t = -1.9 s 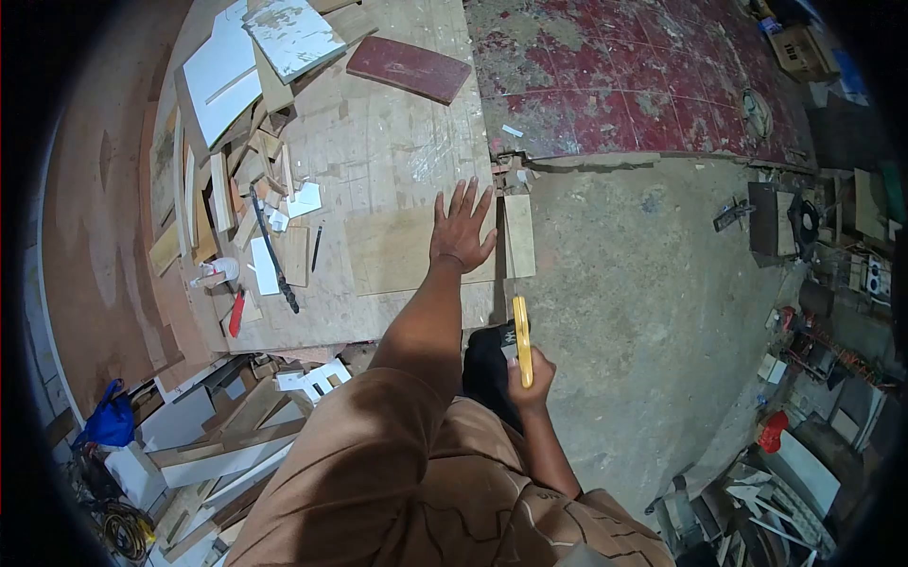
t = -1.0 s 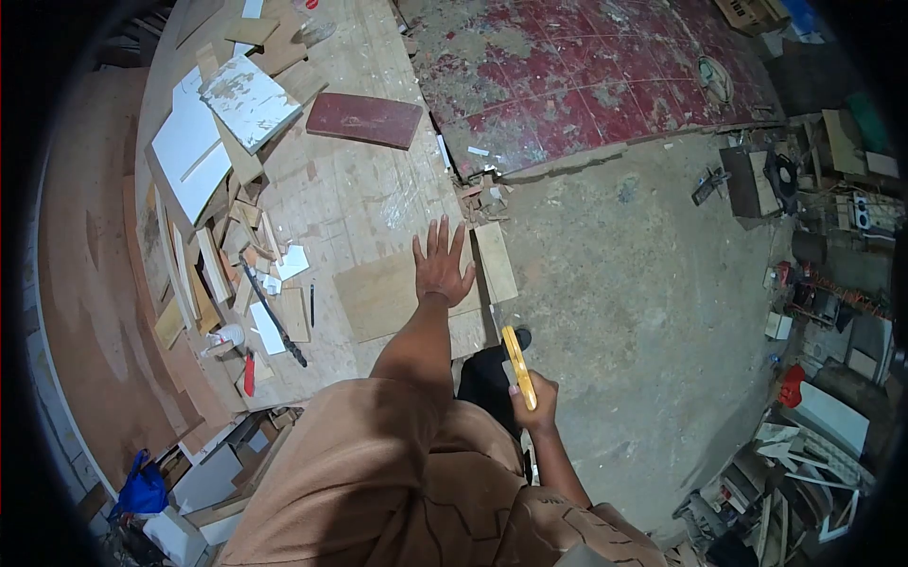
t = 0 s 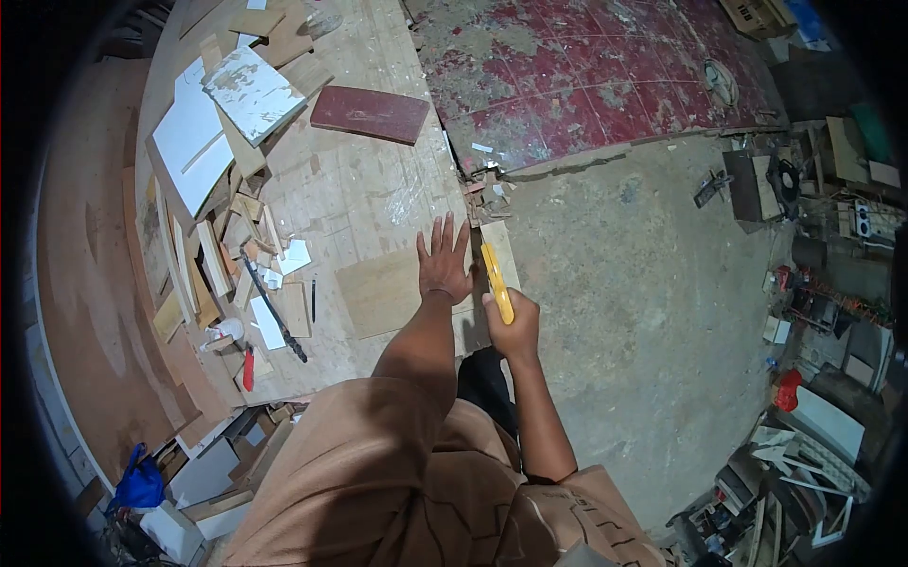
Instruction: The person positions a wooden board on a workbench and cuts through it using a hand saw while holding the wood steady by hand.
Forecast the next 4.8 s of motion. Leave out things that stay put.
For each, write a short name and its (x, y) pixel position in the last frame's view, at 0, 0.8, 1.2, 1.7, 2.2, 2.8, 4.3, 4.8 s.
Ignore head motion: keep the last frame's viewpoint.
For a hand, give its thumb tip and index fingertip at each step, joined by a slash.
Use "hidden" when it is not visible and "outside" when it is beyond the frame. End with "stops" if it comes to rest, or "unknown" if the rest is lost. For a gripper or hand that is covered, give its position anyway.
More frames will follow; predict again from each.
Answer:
hand saw with yellow handle: (492, 269) (498, 281) (509, 324) (511, 341) (496, 281) (494, 276) (503, 303) (507, 292)
right hand: (485, 296)/(498, 308) (490, 314)/(504, 323) (497, 367)/(511, 377) (504, 384)/(514, 395) (492, 319)/(499, 327) (485, 306)/(494, 315) (494, 338)/(503, 345) (503, 327)/(509, 335)

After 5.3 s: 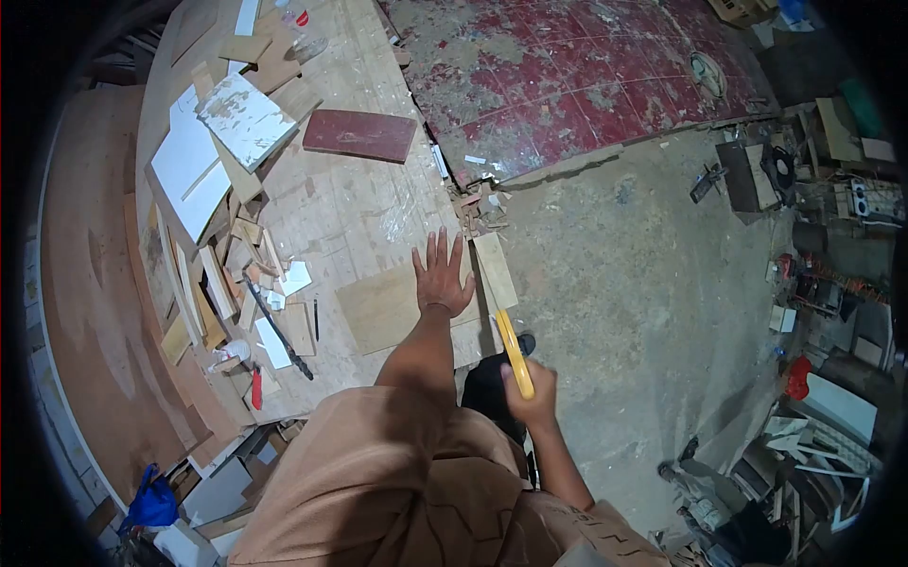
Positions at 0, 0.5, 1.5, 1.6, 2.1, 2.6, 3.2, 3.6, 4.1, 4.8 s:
hand saw with yellow handle: (505, 326) (510, 351) (494, 300) (491, 288) (508, 356) (513, 353) (514, 372) (515, 372) (515, 372) (510, 356)
right hand: (503, 368)/(512, 375) (506, 391)/(515, 398) (492, 333)/(501, 342) (486, 318)/(495, 325) (506, 396)/(516, 404) (512, 394)/(521, 401) (515, 413)/(526, 422) (516, 411)/(526, 416) (514, 410)/(527, 415) (511, 393)/(523, 398)

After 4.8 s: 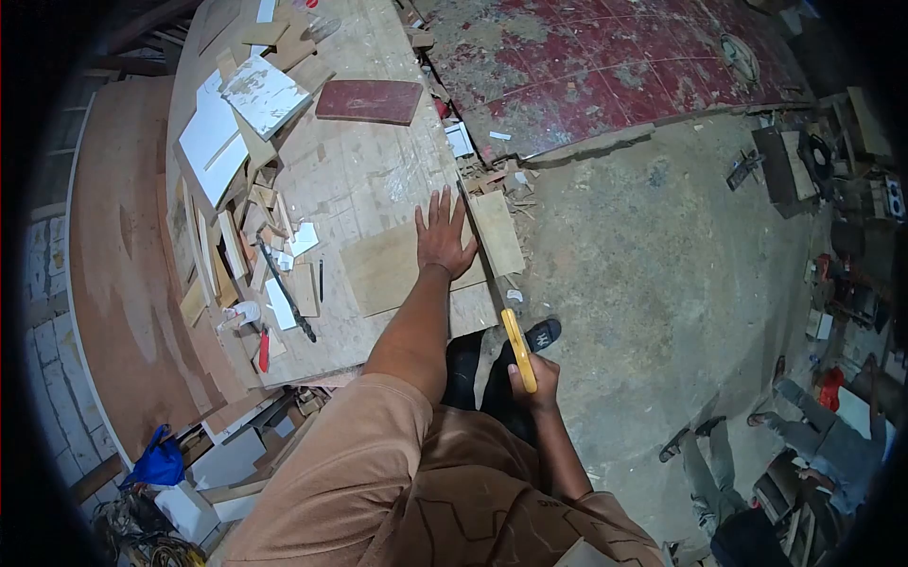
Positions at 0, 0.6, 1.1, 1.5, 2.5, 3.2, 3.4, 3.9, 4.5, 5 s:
hand saw with yellow handle: (511, 323) (513, 322) (505, 307) (501, 305) (487, 285) (503, 270) (497, 329) (509, 334) (510, 334) (514, 312)
right hand: (509, 364)/(523, 371) (509, 365)/(520, 373) (500, 355)/(512, 366) (496, 354)/(508, 367) (476, 323)/(486, 331) (503, 325)/(512, 340) (487, 385)/(499, 393) (506, 393)/(517, 406) (505, 390)/(516, 401) (517, 376)/(527, 387)

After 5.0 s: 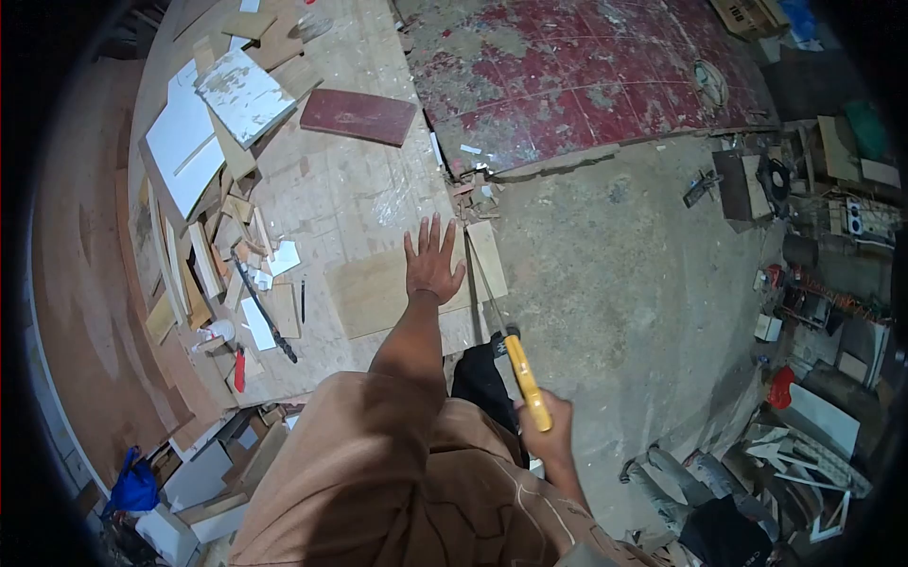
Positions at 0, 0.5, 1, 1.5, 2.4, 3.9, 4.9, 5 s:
hand saw with yellow handle: (514, 344) (492, 309) (492, 299) (483, 305) (490, 307) (485, 273) (500, 339) (502, 339)
right hand: (519, 400)/(527, 409) (490, 348)/(497, 356) (491, 341)/(496, 348) (480, 347)/(489, 356) (489, 351)/(497, 358) (484, 308)/(489, 315) (497, 386)/(505, 393) (502, 390)/(509, 397)

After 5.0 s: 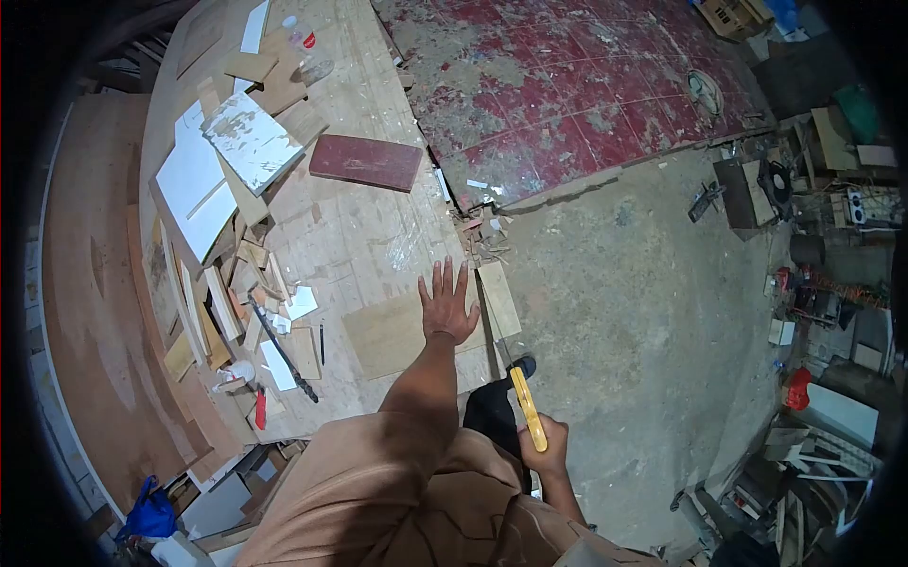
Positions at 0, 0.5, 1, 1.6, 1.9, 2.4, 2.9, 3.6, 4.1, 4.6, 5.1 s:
hand saw with yellow handle: (518, 377) (505, 350) (499, 338) (508, 335) (516, 376) (500, 333) (496, 327) (512, 386) (519, 383) (509, 388) (512, 387)
right hand: (519, 425)/(526, 431) (504, 388)/(509, 392) (498, 374)/(505, 381) (509, 374)/(516, 380) (516, 421)/(522, 424) (498, 364)/(505, 369) (494, 359)/(500, 365) (508, 423)/(515, 423) (520, 428)/(529, 432) (506, 432)/(516, 435) (513, 430)/(520, 431)

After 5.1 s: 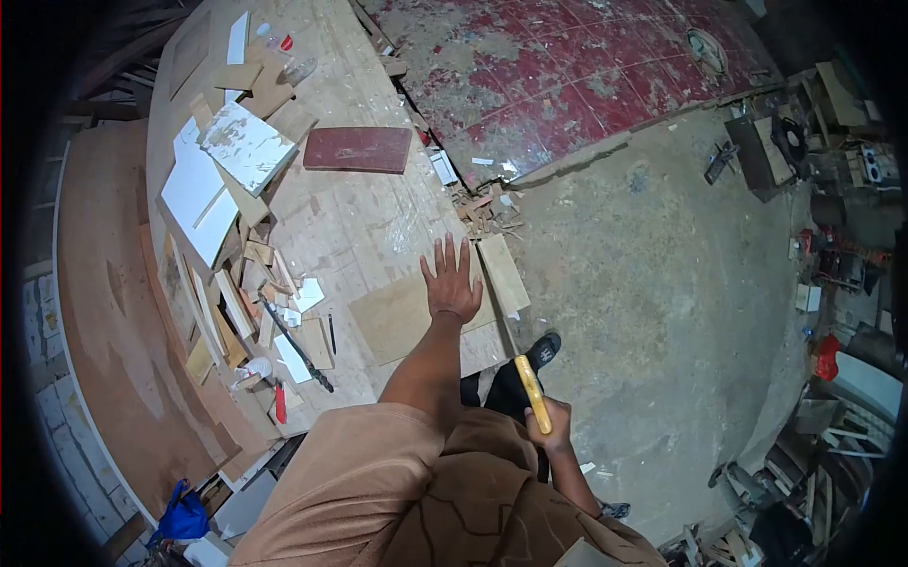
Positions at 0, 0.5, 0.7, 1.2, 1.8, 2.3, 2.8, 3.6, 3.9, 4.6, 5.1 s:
hand saw with yellow handle: (522, 364) (525, 360) (502, 312) (504, 319) (494, 288) (499, 287) (517, 339) (509, 304) (520, 354) (509, 336) (500, 297)
right hand: (525, 409)/(533, 411) (525, 405)/(533, 409) (503, 347)/(513, 354) (505, 359)/(515, 364) (496, 320)/(503, 324) (504, 329)/(513, 329) (519, 392)/(527, 388) (513, 343)/(522, 347) (518, 397)/(526, 398) (510, 387)/(515, 386) (500, 330)/(508, 334)

